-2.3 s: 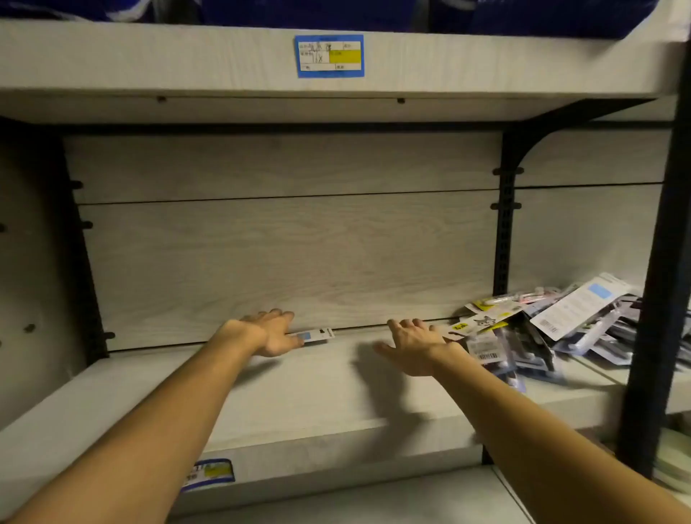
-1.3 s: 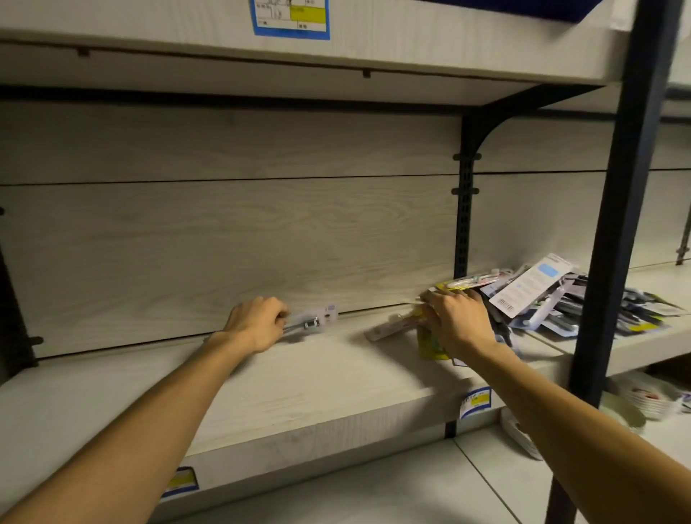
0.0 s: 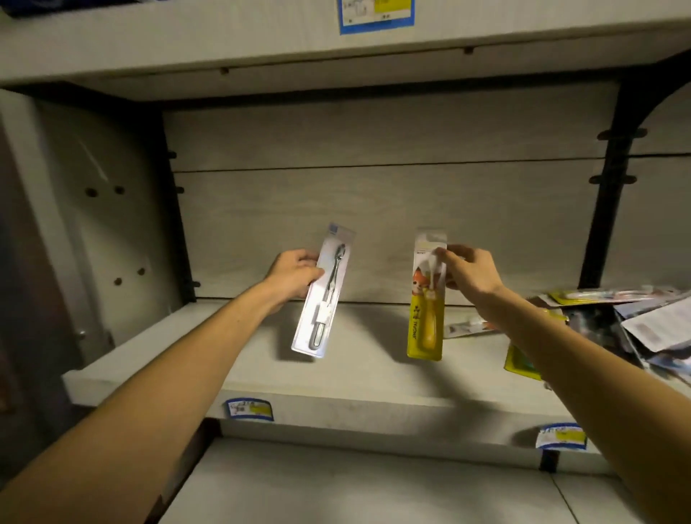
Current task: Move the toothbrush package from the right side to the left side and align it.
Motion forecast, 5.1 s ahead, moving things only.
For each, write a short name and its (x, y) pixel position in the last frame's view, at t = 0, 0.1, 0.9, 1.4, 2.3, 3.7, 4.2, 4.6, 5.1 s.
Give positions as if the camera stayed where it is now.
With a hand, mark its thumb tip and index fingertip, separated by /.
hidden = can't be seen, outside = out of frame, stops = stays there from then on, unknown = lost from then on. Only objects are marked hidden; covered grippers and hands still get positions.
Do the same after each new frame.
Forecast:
lilac pack with dark toothbrush: (324, 292) (300, 288) (206, 298) (184, 302) (324, 307) (392, 316) (322, 306) (237, 304) (189, 322)
yellow child's toothbrush pack: (428, 296) (411, 294) (292, 321) (239, 345) (214, 351) stops
yellow child's toothbrush pack: (499, 324) (499, 324) (499, 324) (499, 324) (499, 324) (484, 322) (391, 331) (308, 336) (252, 333)
left hand: (314, 273)/(320, 260) (294, 271)/(300, 258) (201, 280)/(208, 270) (177, 283)/(183, 275) (317, 289)/(327, 280) (387, 297)/(392, 282) (306, 287)/(313, 272) (221, 288)/(228, 279) (176, 304)/(182, 298)
right hand: (439, 249)/(433, 254) (424, 251)/(419, 255) (286, 301)/(302, 283) (241, 322)/(261, 313) (429, 323)/(455, 300) (480, 321)/(507, 316) (373, 333)/(405, 329) (294, 329)/(331, 334) (237, 323)/(275, 333)

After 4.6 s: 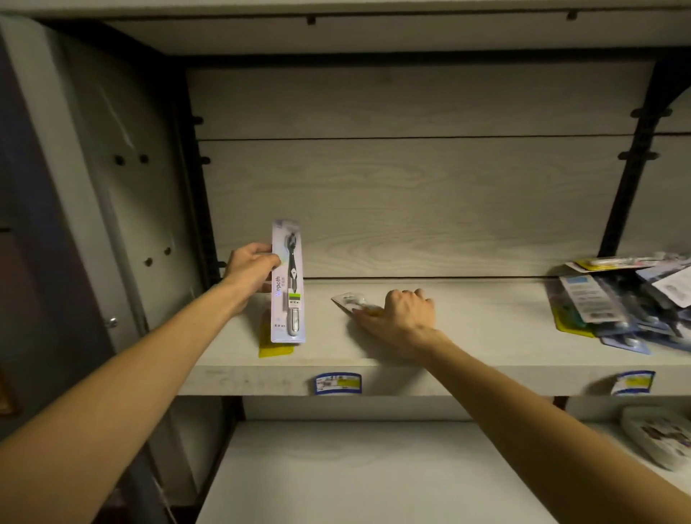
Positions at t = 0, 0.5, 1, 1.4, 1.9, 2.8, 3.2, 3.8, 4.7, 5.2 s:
lilac pack with dark toothbrush: (287, 282) (233, 303) (235, 301) (318, 279) (470, 295) (536, 302) (541, 299) (585, 263) outside outside
yellow child's toothbrush pack: (365, 311) (309, 311) (301, 327) (300, 329) (300, 329) (300, 329) (300, 329) (300, 329) hidden hidden
lilac pack with dark toothbrush: (591, 301) (591, 301) (591, 301) (591, 301) (591, 301) (601, 296) (647, 284) outside outside outside
left hand: (272, 266)/(275, 256) (222, 284)/(228, 278) (230, 281)/(235, 274) (316, 259)/(321, 253) (460, 272)/(465, 268) (510, 281)/(515, 278) (517, 284)/(508, 276) (562, 253)/(559, 254) outside outside
right hand: (356, 304)/(387, 308) (297, 301)/(331, 310) (304, 311)/(311, 313) (421, 303)/(417, 291) (585, 313)/(590, 293) (600, 316)/(599, 309) outside/(666, 297) (685, 343)/(690, 310) outside outside

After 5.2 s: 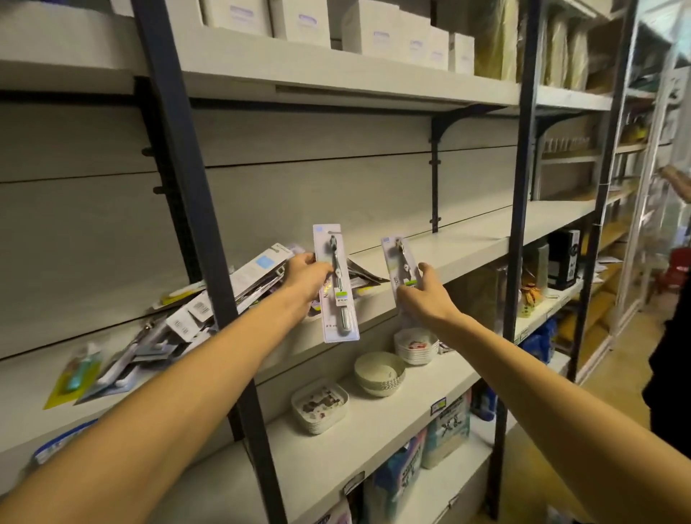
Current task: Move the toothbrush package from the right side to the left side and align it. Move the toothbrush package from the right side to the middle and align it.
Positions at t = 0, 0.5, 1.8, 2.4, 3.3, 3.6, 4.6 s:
lilac pack with dark toothbrush: (336, 283) (363, 249) (427, 249) (433, 249) (427, 254) stops
lilac pack with dark toothbrush: (404, 279) (409, 245) (438, 249) (446, 247) stops
lilac pack with dark green toothbrush: hidden hidden hidden hidden hidden (282, 255) (291, 230)
Jing Pai black toothbrush pack: hidden hidden (366, 268) (366, 268) (366, 268) (368, 270) (380, 258)
left hand: (329, 272)/(329, 263) (359, 246)/(359, 232) (416, 247)/(410, 242) (420, 248)/(412, 252) (329, 236)/(311, 230) (302, 245)/(276, 238) (307, 192)/(304, 210)
right hand: (400, 292)/(410, 271) (408, 244)/(416, 237) (431, 234)/(425, 229) (434, 242)/(427, 241) (366, 242)/(364, 239) (351, 252)/(358, 255) (376, 242)/(376, 245)

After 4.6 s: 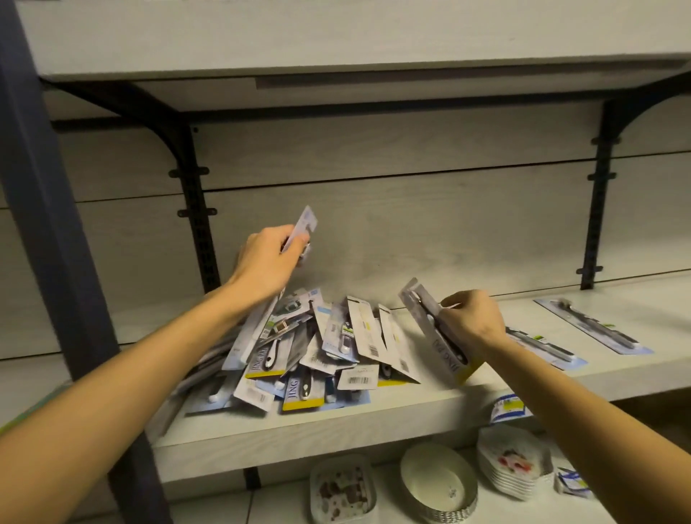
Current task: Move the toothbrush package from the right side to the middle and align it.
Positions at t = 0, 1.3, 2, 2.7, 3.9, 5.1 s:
lilac pack with dark green toothbrush: (275, 283) (370, 338) (142, 488) outside outside outside
Jing Pai black toothbrush pack: (441, 331) (434, 307) (248, 451) outside outside outside
left hand: (307, 230)/(307, 253) (365, 271)/(380, 282) (148, 391)/(170, 395) outside outside outside
right hand: (437, 306)/(439, 309) (448, 308)/(441, 289) (273, 464)/(265, 438) outside outside (62, 368)/(84, 356)

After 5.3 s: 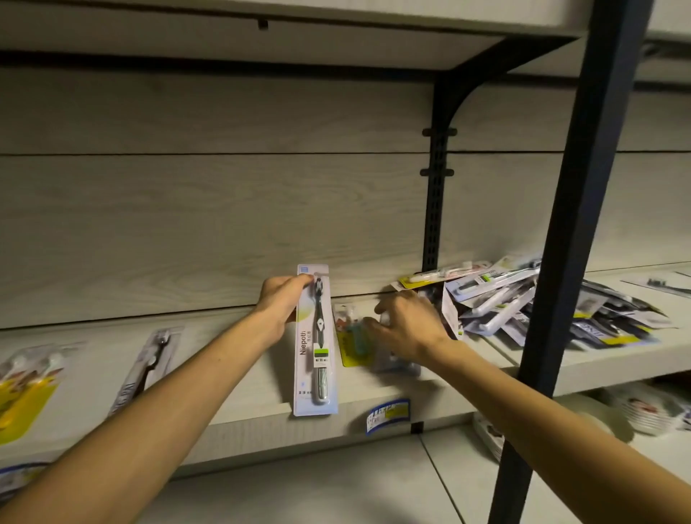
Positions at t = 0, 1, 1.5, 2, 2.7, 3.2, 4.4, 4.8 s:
lilac pack with dark green toothbrush: (315, 339) (246, 325) (114, 335) outside outside (66, 388) (317, 338) (321, 338)
yellow pack with teal child's toothbrush: (352, 335) (327, 328) (223, 321) (74, 366) (68, 386) hidden (66, 387) (66, 387)
left hand: (310, 279)/(313, 286) (226, 260)/(229, 266) (84, 265)/(90, 274) outside outside (63, 310)/(84, 315) (323, 282)/(330, 297) (333, 289)/(342, 293)
right hand: (364, 318)/(380, 319) (327, 324)/(352, 339) (221, 327)/(236, 327) (53, 374)/(100, 377) (32, 396)/(82, 400) (148, 366)/(186, 327) (427, 305)/(437, 316) (457, 288)/(444, 284)

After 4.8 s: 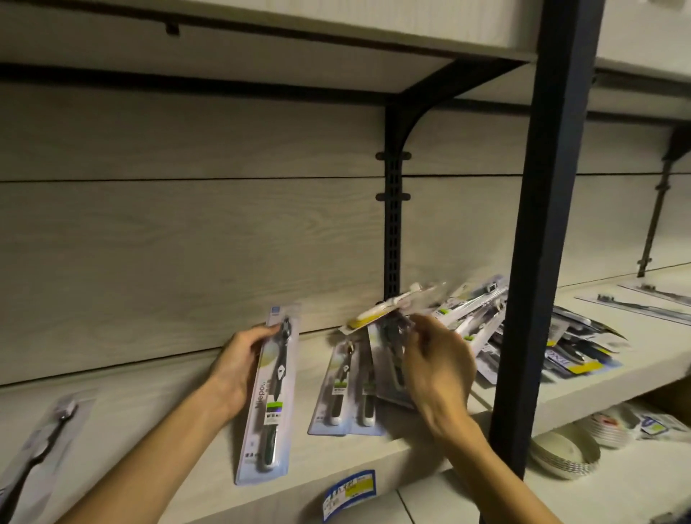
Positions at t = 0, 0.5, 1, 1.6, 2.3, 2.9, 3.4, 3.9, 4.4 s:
lilac pack with dark green toothbrush: (270, 393) (274, 397) (275, 400) (261, 400) (271, 382) (200, 380) (183, 414) (186, 437) (187, 437)
lilac pack with dark green toothbrush: (408, 340) (421, 315) (406, 294) (336, 376) (351, 343) (270, 344) (223, 371) (216, 412) (225, 423)
yellow pack with white child's toothbrush: (391, 308) (391, 308) (391, 308) (391, 308) (391, 308) (391, 308) (391, 308) (391, 308) (299, 363)
left hand: (283, 332)/(294, 337) (295, 348)/(306, 337) (295, 354)/(303, 334) (275, 364)/(278, 338) (279, 355)/(283, 325) (186, 356)/(189, 327) (173, 378)/(162, 355) (188, 395)/(183, 364) (195, 389)/(197, 368)
right hand: (420, 324)/(407, 319) (451, 319)/(444, 306) (436, 313)/(436, 296) (343, 378)/(361, 373) (349, 362)/(357, 326) (255, 375)/(279, 326) (224, 391)/(233, 368) (224, 397)/(230, 404) (264, 371)/(267, 357)

